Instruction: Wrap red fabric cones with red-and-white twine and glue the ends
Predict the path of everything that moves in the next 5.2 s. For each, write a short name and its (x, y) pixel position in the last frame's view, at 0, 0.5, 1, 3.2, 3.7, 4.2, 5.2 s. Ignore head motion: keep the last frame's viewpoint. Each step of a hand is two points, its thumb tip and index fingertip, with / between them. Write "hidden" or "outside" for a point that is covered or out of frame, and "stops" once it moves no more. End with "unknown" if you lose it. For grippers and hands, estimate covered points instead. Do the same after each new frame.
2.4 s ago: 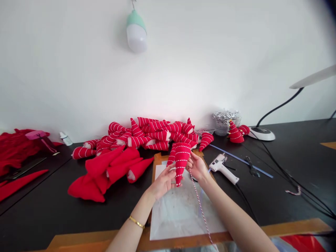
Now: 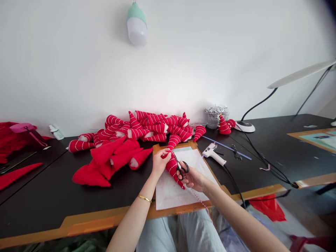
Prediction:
black-handled scissors: (181, 168) (179, 163) (178, 163) (192, 151) stops
white hot glue gun: (213, 153) (213, 153) (213, 153) (213, 153) (213, 153) (210, 153) (190, 155)

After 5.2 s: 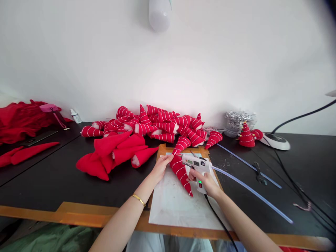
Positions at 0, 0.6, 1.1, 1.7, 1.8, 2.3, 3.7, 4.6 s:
white hot glue gun: (199, 167) (197, 167) (198, 167) (198, 166) (200, 166) (222, 161) (223, 164) (223, 164)
right hand: (190, 170)/(194, 179) (189, 170)/(194, 180) (190, 170)/(193, 180) (190, 170)/(193, 180) (192, 169)/(193, 179) (221, 166)/(225, 164) (183, 157)/(182, 159) (183, 159)/(183, 159)

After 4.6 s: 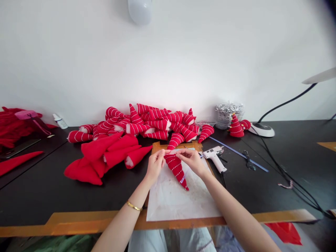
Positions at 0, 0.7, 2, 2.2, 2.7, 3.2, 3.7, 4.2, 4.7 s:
left hand: (166, 151)/(170, 151) (173, 158)/(171, 158) (174, 158)/(171, 156) (174, 159)/(172, 157) (177, 161)/(174, 159) (174, 158)/(172, 156) stops
right hand: (176, 155)/(176, 156) (173, 162)/(172, 163) (177, 155)/(173, 155) (176, 157)/(173, 158) (175, 158)/(175, 161) (175, 161)/(174, 162) (174, 158)/(175, 160) (174, 158)/(174, 159) (173, 159)/(172, 161)

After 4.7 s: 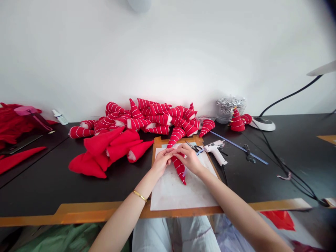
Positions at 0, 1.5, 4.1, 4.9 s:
white hot glue gun: (215, 149) (215, 147) (194, 161) (196, 159)
right hand: (175, 153)/(174, 155) (213, 157)/(214, 153) (188, 163)/(190, 175) (188, 161)/(191, 171)

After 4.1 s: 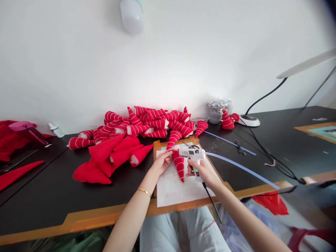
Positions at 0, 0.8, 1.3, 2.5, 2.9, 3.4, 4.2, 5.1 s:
red fabric cone wrapped in twine: (178, 164) (179, 164) (181, 162) (179, 167) (170, 144) (173, 151) (178, 162) (169, 162)
white hot glue gun: (193, 155) (194, 154) (192, 137) (187, 145) (192, 142) (192, 141) (194, 141) (185, 150)
left hand: (172, 153)/(171, 150) (173, 152)/(172, 150) (176, 154)/(175, 149) (174, 149)/(174, 150) (159, 144)/(160, 150) unknown
right hand: (188, 160)/(190, 170) (187, 158)/(191, 166) (186, 140)/(187, 143) (181, 151)/(182, 150) (182, 149)/(184, 146) (184, 147)/(184, 146) (185, 146)/(185, 145) (177, 155)/(180, 160)

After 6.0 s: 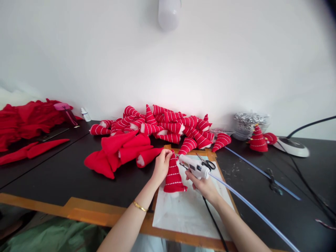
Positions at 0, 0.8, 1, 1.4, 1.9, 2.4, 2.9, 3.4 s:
right hand: (185, 172)/(186, 174) (186, 171)/(188, 174) (186, 171)/(188, 173) (186, 171)/(189, 174) (186, 172)/(190, 177) (186, 171)/(190, 177) (186, 171)/(192, 179) (185, 172)/(192, 179)

